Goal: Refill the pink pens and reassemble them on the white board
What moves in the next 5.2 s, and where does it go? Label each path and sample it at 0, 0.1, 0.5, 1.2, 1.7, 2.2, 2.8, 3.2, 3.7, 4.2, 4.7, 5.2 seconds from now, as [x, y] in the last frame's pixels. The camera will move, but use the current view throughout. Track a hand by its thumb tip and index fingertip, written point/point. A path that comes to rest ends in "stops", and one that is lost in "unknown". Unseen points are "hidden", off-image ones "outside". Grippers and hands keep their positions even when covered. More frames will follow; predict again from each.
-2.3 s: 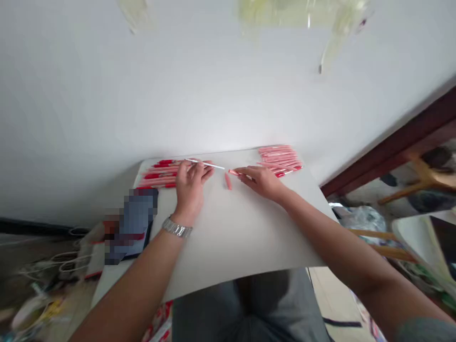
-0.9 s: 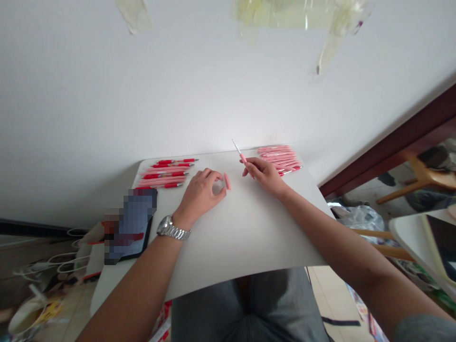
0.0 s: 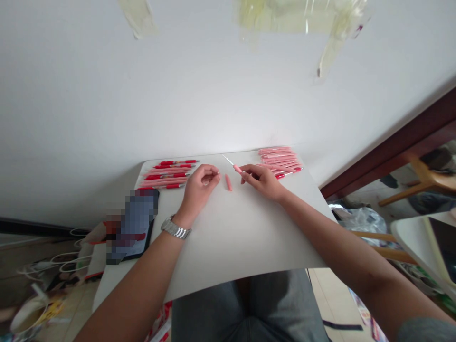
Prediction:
pink pen grip section: [228, 182] [228, 182] [228, 182] [228, 182] [228, 182] [228, 184] [198, 162] [205, 163] [215, 168] stops
white pen refill: [229, 161] [225, 165] [221, 171] [221, 173] [224, 168] [227, 165] [223, 172] [222, 172] hidden hidden hidden hidden
left hand: [221, 176]/[218, 174] [213, 170]/[208, 168] [209, 167]/[204, 166] [217, 172]/[213, 166] [218, 173]/[212, 166] [230, 187]/[230, 186] [200, 162]/[196, 162] [205, 164]/[203, 163] [217, 170]/[217, 169] [220, 172]/[221, 170] [217, 170]/[216, 167] [216, 170]/[216, 167]
right hand: [241, 175]/[237, 173] [239, 179]/[235, 177] [238, 182]/[233, 182] [238, 184]/[233, 184] [240, 179]/[234, 176] [241, 177]/[236, 174] [240, 182]/[234, 180] [239, 182]/[234, 179] [239, 174]/[239, 176] [238, 172]/[240, 183] [236, 178]/[240, 174] [238, 176]/[240, 174]

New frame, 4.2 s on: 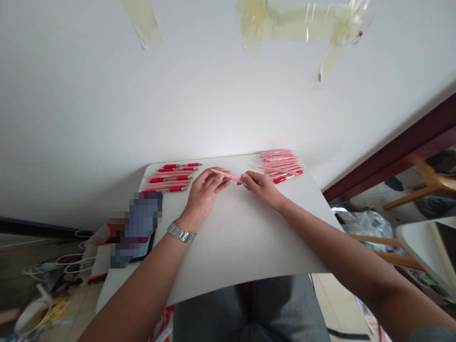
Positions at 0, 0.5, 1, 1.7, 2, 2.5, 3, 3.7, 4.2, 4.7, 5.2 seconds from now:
pink pen barrel: [239, 180] [240, 176] [239, 177] [240, 178] [239, 177] [243, 169] [265, 182] [274, 165] [274, 159] hidden hidden
pink pen grip section: [220, 173] [218, 172] [218, 172] [218, 172] [217, 172] [221, 175] [258, 194] [268, 179] hidden hidden hidden
left hand: [222, 175]/[223, 173] [219, 173]/[219, 170] [219, 173]/[219, 171] [219, 173]/[218, 173] [218, 173]/[216, 173] [228, 179]/[226, 175] [214, 172]/[221, 175] [217, 173]/[223, 178] [223, 176]/[228, 181] [229, 180]/[232, 185] [223, 199]/[228, 200]
right hand: [241, 176]/[243, 186] [239, 181]/[243, 177] [240, 179]/[242, 178] [244, 173]/[243, 185] [241, 179]/[244, 182] [254, 163]/[252, 166] [271, 155]/[275, 168] [276, 143]/[268, 142] [274, 161]/[268, 161] [276, 164]/[272, 165] [272, 172]/[269, 173]

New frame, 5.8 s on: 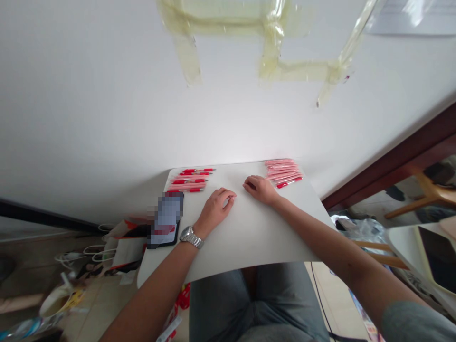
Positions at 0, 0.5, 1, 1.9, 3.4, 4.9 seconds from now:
left hand: [232, 198]/[236, 198] [226, 193]/[230, 193] [198, 175]/[199, 176] [207, 178]/[200, 176] [233, 175]/[240, 178] [234, 176]/[240, 180]

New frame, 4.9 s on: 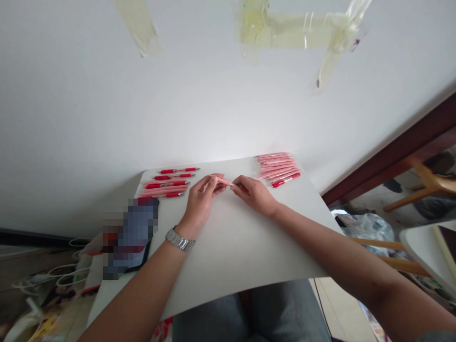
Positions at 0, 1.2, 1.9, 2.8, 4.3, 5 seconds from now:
pink pen barrel: [234, 186] [238, 186] [240, 187] [243, 185] [246, 182] [246, 182]
pink pen grip section: [220, 180] [222, 180] [223, 181] [208, 176] [208, 185] [209, 188]
left hand: [217, 178]/[226, 183] [219, 179]/[225, 180] [219, 179]/[222, 180] [202, 172]/[207, 171] [214, 182]/[212, 183] [212, 184]/[211, 186]
right hand: [232, 189]/[235, 189] [234, 188]/[234, 183] [235, 190]/[235, 186] [237, 186]/[237, 186] stops

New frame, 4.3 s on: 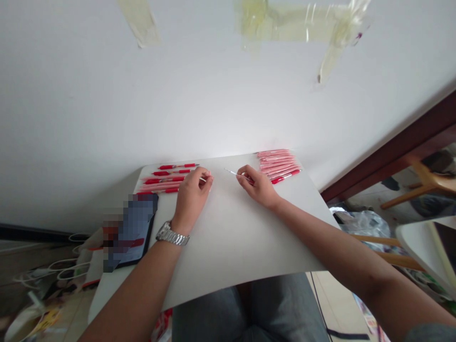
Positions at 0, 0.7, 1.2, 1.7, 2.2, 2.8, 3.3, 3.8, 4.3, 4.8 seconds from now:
pink pen grip section: [207, 181] [208, 183] [209, 186] [209, 186] [209, 186] [209, 186] [216, 187] [229, 188] [226, 190] [218, 185]
left hand: [213, 178]/[211, 179] [211, 180]/[210, 182] [217, 179]/[217, 175] [220, 178]/[220, 176] [208, 171]/[207, 171] [207, 178]/[207, 179] [206, 181]/[208, 181] [229, 191]/[233, 187] [226, 194]/[229, 186] [218, 189]/[221, 180]

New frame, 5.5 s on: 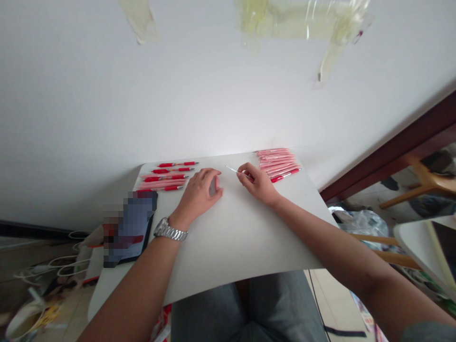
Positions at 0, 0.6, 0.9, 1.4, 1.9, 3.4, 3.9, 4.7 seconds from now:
white pen refill: [232, 170] [228, 173] [226, 177] [223, 176] [205, 177] [203, 176] [203, 173] [227, 182]
left hand: [219, 189]/[222, 176] [221, 177]/[220, 173] [227, 181]/[226, 178] [221, 177]/[221, 175] [200, 167]/[199, 167] [211, 178]/[209, 175] [208, 175]/[208, 174] [227, 183]/[228, 181]
right hand: [238, 175]/[239, 175] [236, 178]/[237, 179] [234, 182]/[234, 182] [233, 184]/[233, 182] [234, 182]/[233, 179] [234, 182]/[233, 180] [239, 182]/[232, 178] [233, 187]/[233, 178]

